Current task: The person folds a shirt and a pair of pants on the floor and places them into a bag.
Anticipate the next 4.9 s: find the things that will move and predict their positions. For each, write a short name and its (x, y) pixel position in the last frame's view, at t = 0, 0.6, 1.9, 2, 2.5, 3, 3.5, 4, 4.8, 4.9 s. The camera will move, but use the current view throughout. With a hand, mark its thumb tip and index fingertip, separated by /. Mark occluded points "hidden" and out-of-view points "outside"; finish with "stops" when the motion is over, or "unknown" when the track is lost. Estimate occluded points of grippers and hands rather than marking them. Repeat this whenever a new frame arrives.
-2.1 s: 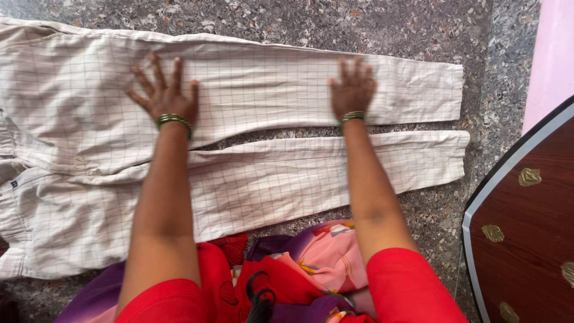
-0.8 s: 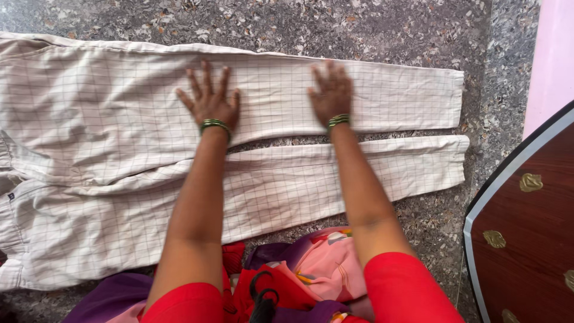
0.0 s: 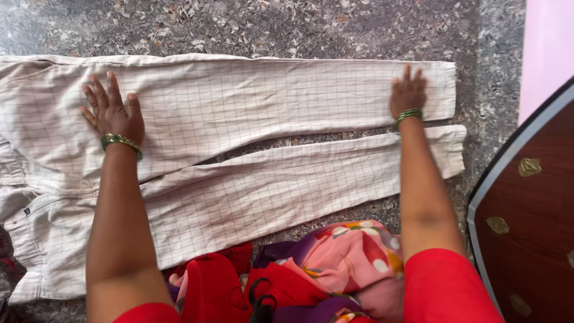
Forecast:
white checked pants: (202, 144) (202, 144) (202, 144) (207, 156) (201, 149) (196, 121) (196, 105) (201, 125) (201, 149) (200, 149)
left hand: (136, 95)/(112, 73) (244, 185)/(238, 161) (81, 240)/(43, 260) (83, 241)/(46, 259) (47, 245)/(6, 261) (51, 151)/(16, 153) (63, 91)/(27, 87) (193, 144)/(182, 122) (179, 132)/(170, 112) (169, 139)/(160, 117)
right hand: (394, 81)/(410, 63) (327, 155)/(328, 135) (424, 184)/(428, 193) (420, 177)/(420, 187) (425, 177)/(436, 172) (446, 144)/(460, 136) (414, 40)/(430, 39) (324, 110)/(336, 91) (314, 136)/(321, 116) (328, 132)/(339, 114)

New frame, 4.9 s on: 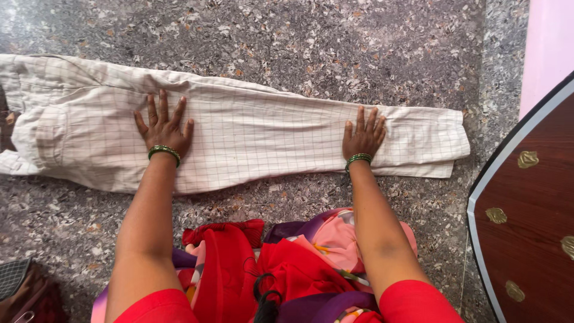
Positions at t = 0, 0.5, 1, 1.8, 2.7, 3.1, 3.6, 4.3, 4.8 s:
white checked pants: (215, 133) (201, 151) (197, 151) (205, 148) (208, 149) (208, 149) (208, 149) (250, 156) (268, 159)
left hand: (191, 120)/(183, 97) (165, 147)/(155, 126) (253, 154)/(243, 133) (205, 156)/(183, 144) (211, 160)/(190, 146) (211, 157)/(191, 143) (217, 154)/(190, 141) (309, 178)/(309, 181) (322, 188)/(318, 185)
right hand: (345, 123)/(358, 105) (328, 130)/(341, 113) (322, 132)/(335, 114) (320, 136)/(333, 119) (267, 155)/(269, 135) (374, 136)/(387, 121) (441, 150)/(442, 148) (449, 158)/(452, 155) (438, 177)/(447, 171)

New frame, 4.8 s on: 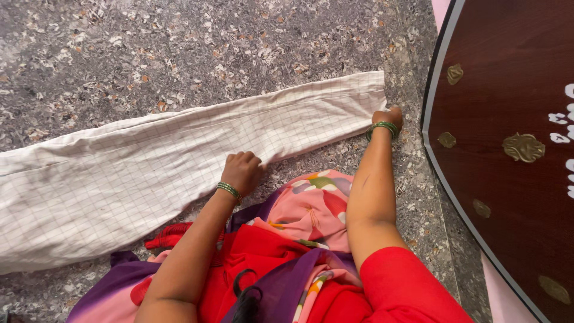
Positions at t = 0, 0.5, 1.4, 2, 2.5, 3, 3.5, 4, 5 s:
white checked pants: (170, 161) (97, 180) stops
left hand: (263, 167)/(258, 165) (271, 143)/(261, 120) (181, 128)/(166, 110) (126, 150)/(108, 132) (166, 138)/(136, 124) (135, 145)/(110, 132) (140, 160)/(109, 152) (178, 165)/(158, 148) (179, 166)/(160, 147)
right hand: (383, 115)/(390, 106) (250, 112)/(260, 91) (267, 108)/(272, 86) (249, 123)/(248, 100) (251, 120)/(250, 97) (249, 119)/(250, 96) (249, 118)/(248, 95) (219, 131)/(217, 109) (343, 79)/(354, 61)

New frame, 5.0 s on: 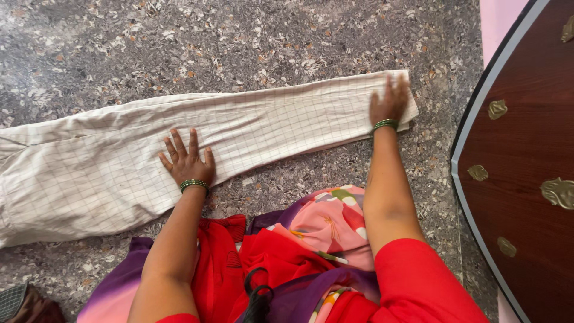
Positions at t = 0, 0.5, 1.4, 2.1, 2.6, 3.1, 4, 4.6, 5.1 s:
white checked pants: (175, 139) (176, 146) (156, 162) (147, 158) (153, 160) (147, 160) (99, 173) (106, 172) (115, 178)
left hand: (207, 149)/(192, 129) (207, 150)/(192, 130) (207, 151)/(191, 131) (208, 152)/(191, 131) (296, 136)/(289, 114) (251, 129)/(240, 109) (206, 145)/(204, 135) (232, 136)/(219, 116) unknown
right hand: (377, 91)/(390, 75) (391, 106)/(401, 101) (287, 113)/(292, 107) (318, 100)/(330, 80) (338, 127)/(344, 117) (330, 122)/(337, 108) (225, 138)/(225, 116) (231, 133)/(227, 114) (236, 145)/(232, 127)

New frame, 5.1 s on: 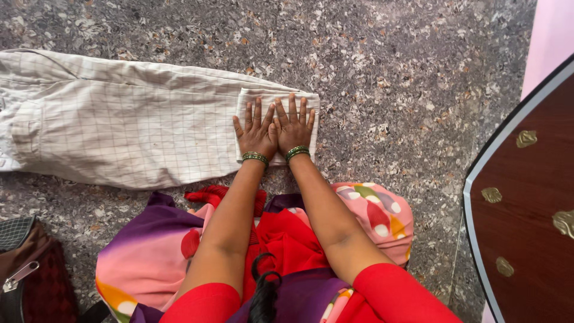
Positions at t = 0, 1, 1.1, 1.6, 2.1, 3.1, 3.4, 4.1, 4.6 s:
right hand: (275, 118)/(277, 99) (280, 124)/(282, 104) (280, 122)/(283, 103) (281, 116)/(282, 97) (289, 131)/(292, 111) (276, 127)/(282, 103) (275, 128)/(283, 105) (270, 136)/(278, 110) (275, 134)/(280, 108)

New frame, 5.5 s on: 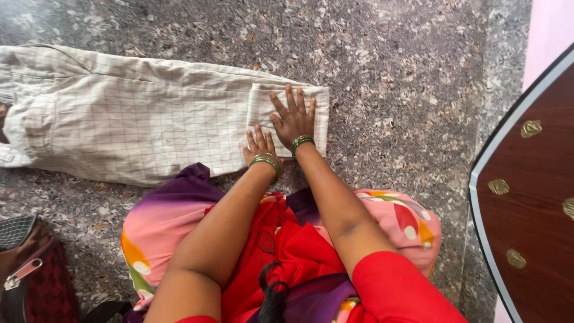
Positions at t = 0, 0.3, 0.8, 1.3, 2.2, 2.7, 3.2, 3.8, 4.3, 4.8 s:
white checked pants: (161, 118) (161, 118) (161, 118) (161, 118) (182, 121) (224, 127) (232, 126) (204, 125) stops
left hand: (281, 160)/(267, 130) (283, 158)/(267, 131) (283, 158)/(266, 133) (284, 155)/(266, 130) (301, 160)/(288, 132) (305, 134)/(305, 130) (300, 129)/(300, 130) (264, 127)/(257, 124) (256, 133)/(247, 122) (267, 137)/(265, 105)
right hand: (271, 116)/(272, 94) (278, 112)/(279, 93) (281, 117)/(283, 97) (318, 134)/(327, 121) (332, 124)/(337, 120) (384, 129)/(389, 120) (378, 128)/(383, 120) (298, 122)/(298, 118) (275, 130)/(277, 108) (275, 125)/(277, 105)

